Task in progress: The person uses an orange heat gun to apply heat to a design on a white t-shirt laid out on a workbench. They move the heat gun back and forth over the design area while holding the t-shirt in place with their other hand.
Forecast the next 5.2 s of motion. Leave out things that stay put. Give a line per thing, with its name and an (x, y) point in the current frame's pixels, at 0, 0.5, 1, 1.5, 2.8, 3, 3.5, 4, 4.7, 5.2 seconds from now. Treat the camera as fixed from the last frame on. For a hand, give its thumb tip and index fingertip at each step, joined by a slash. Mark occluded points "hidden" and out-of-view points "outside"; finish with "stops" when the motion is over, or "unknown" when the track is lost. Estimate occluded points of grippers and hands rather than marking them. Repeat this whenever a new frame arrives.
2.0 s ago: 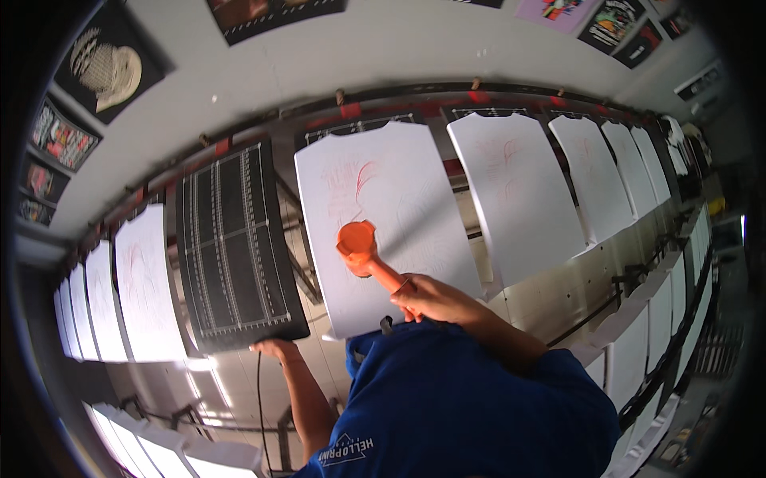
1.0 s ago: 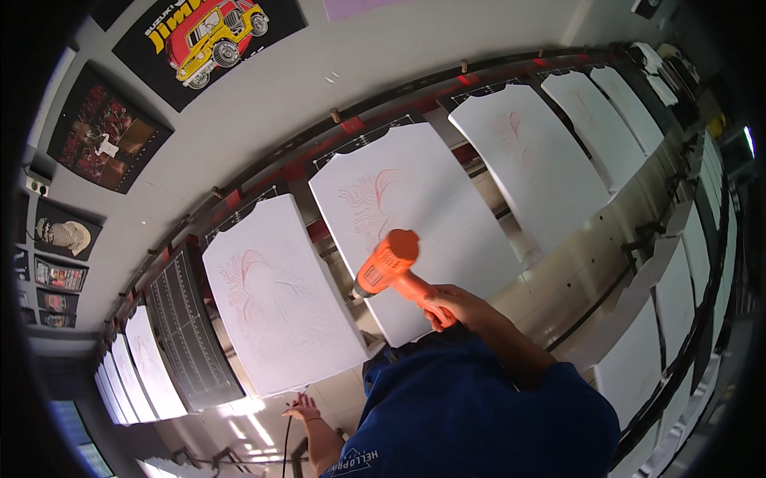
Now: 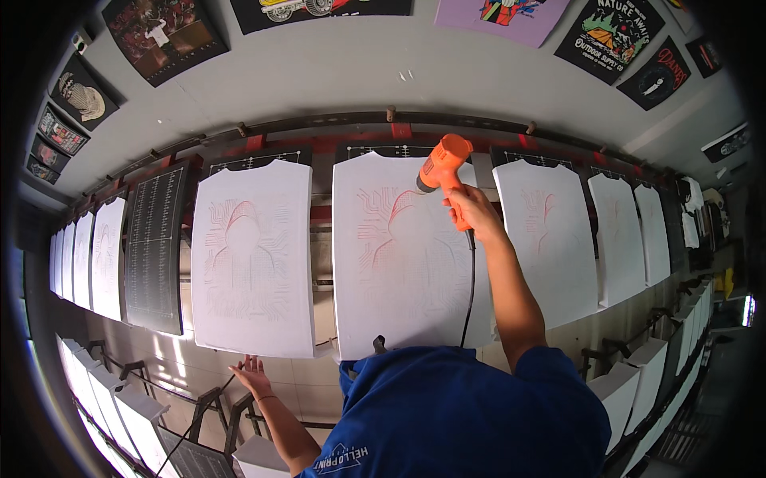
orange heat gun: (445, 167) (452, 168) (473, 173) (487, 181) (462, 205) (461, 211) (449, 220) (460, 225) (490, 234) (439, 245)
left hand: (229, 366)/(240, 359) (227, 343)/(239, 338) (228, 343)/(238, 339) (229, 342)/(244, 338) (228, 342)/(241, 336) (228, 342)/(241, 337) (228, 341)/(240, 337) (227, 342)/(241, 337) (229, 341)/(241, 337) (243, 340)/(253, 338)
right hand: (451, 190)/(449, 195) (458, 193)/(454, 196) (473, 197)/(470, 199) (484, 204)/(481, 205) (470, 235)/(466, 231) (472, 240)/(467, 239) (463, 249)/(458, 246) (465, 256)/(461, 251) (491, 265)/(488, 259) (453, 279)/(447, 273)

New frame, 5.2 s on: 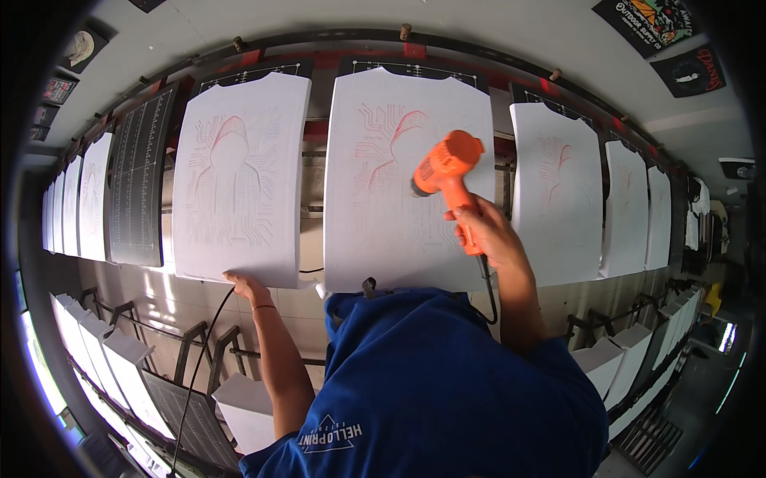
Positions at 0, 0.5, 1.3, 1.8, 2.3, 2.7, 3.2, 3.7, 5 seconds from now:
orange heat gun: (448, 168) (460, 177) (466, 192) (494, 198) (400, 209) (504, 213) (411, 216) (493, 222) (500, 241)
right hand: (460, 209)/(453, 202) (467, 218)/(460, 211) (469, 235)/(463, 224) (496, 237)/(490, 226) (422, 254)/(415, 237) (504, 252)/(498, 239) (430, 262)/(421, 245) (491, 262)/(484, 251) (500, 284)/(495, 272)

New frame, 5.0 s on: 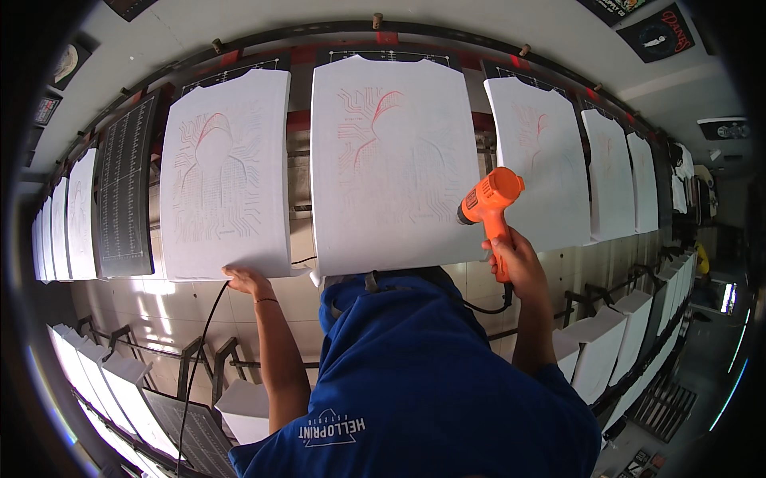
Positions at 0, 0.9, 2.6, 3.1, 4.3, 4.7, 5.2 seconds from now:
orange heat gun: (491, 200) (446, 201) (464, 177) (614, 154) (590, 105) (609, 118) (605, 120)
left hand: (223, 264)/(234, 265) (224, 264)/(236, 265) (221, 261)/(229, 261) (373, 331)/(380, 326) (377, 258)/(377, 275) (370, 260)/(376, 278) (382, 258)/(389, 273)
right hand: (497, 240)/(490, 232) (462, 243)/(454, 232) (483, 222)/(474, 219) (621, 193)/(609, 186) (598, 130)/(591, 135) (608, 137)/(604, 142) (608, 142)/(603, 148)

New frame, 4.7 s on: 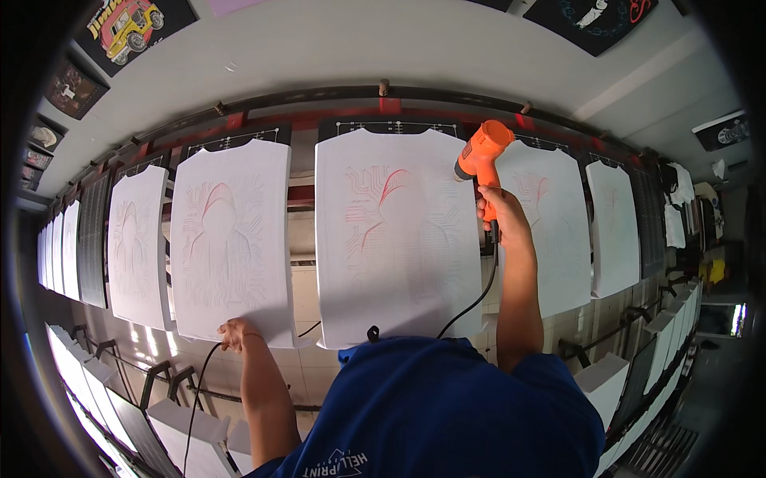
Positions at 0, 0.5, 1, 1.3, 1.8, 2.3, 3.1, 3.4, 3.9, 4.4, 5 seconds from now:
orange heat gun: (483, 154) (473, 161) (441, 167) (473, 172) (481, 180) (490, 196) (459, 214) (423, 222) (434, 230) (490, 240) (411, 252)
left hand: (221, 329)/(231, 343) (219, 330)/(231, 342) (219, 330)/(231, 343) (219, 330)/(230, 341) (220, 329)/(230, 343) (219, 330)/(229, 344) (218, 330)/(225, 349) (219, 330)/(226, 348) (220, 328)/(224, 349) (220, 327)/(228, 335) (217, 325)/(227, 325)
right hand: (480, 186)/(479, 195) (475, 197)/(474, 205) (457, 208)/(455, 214) (475, 211)/(472, 217) (479, 221)/(477, 229) (490, 236)/(484, 236) (468, 264)/(466, 270) (444, 273)/(443, 281) (447, 281)/(445, 288) (489, 283)/(485, 291) (430, 304)/(429, 309)

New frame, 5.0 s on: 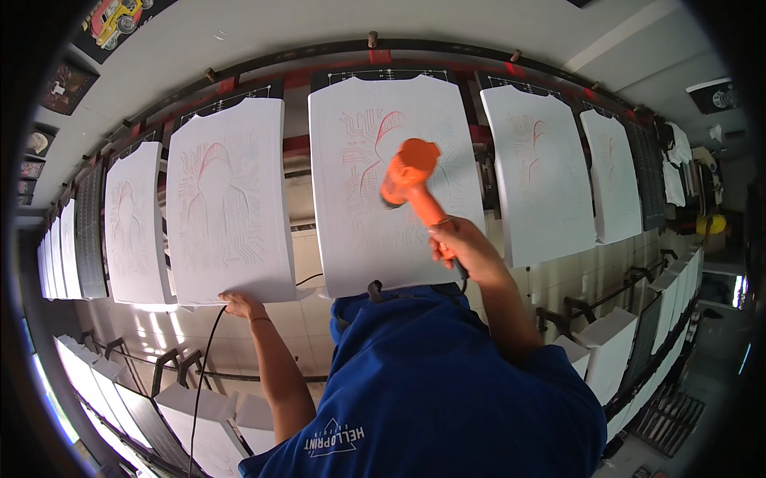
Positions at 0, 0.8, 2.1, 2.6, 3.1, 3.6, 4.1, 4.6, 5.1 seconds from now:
orange heat gun: (410, 177) (406, 192) (489, 202) (478, 221) (473, 197) (450, 216) (440, 208) (418, 206) (364, 222)
left hand: (218, 292)/(229, 292) (219, 289)/(229, 296) (235, 289)/(247, 302) (234, 289)/(246, 302) (234, 288)/(247, 301) (234, 290)/(248, 303) (234, 290)/(247, 300) (237, 287)/(249, 297) (238, 288)/(245, 293)
right hand: (434, 228)/(434, 237) (435, 244)/(433, 251) (500, 248)/(494, 250) (502, 270)/(498, 274) (490, 248)/(487, 256) (480, 261)/(476, 264) (467, 263)/(464, 266) (444, 264)/(442, 265) (403, 270)/(404, 271)

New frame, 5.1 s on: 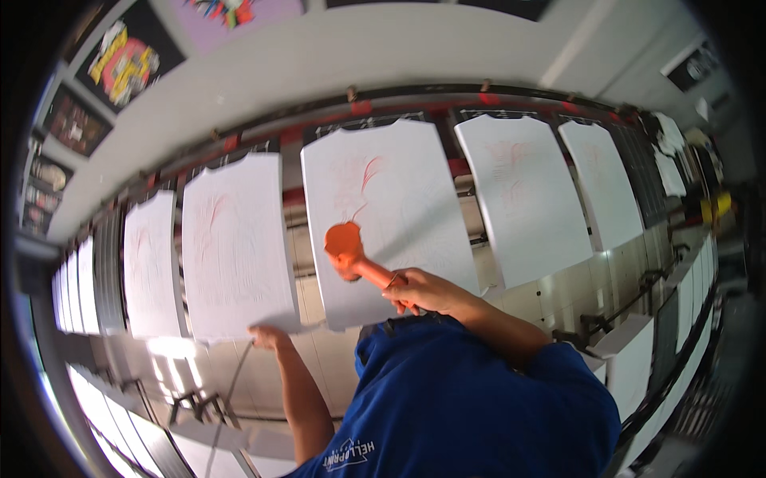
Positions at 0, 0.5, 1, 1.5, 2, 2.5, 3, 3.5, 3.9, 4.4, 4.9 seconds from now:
orange heat gun: (348, 253) (390, 205) (499, 205) (607, 194) (577, 120) (560, 118) (555, 122) (557, 129) (579, 132) (582, 140) (586, 146)
left hand: (250, 325)/(257, 330) (245, 322)/(250, 326) (277, 303)/(273, 307) (400, 363)/(404, 362) (400, 343)/(406, 341) (408, 340)/(416, 338) (416, 351)/(423, 350) (405, 336)/(411, 337) (414, 354)/(422, 353) (399, 342)/(406, 337) (370, 337)/(373, 329)
right hand: (385, 292)/(388, 295) (408, 259)/(409, 262) (513, 255)/(508, 259) (612, 225)/(605, 228) (587, 142)/(583, 151) (573, 140)/(569, 149) (572, 146)/(568, 154) (575, 153)/(572, 160) (587, 155)/(583, 161) (591, 161)/(586, 167) (596, 168)/(594, 176)

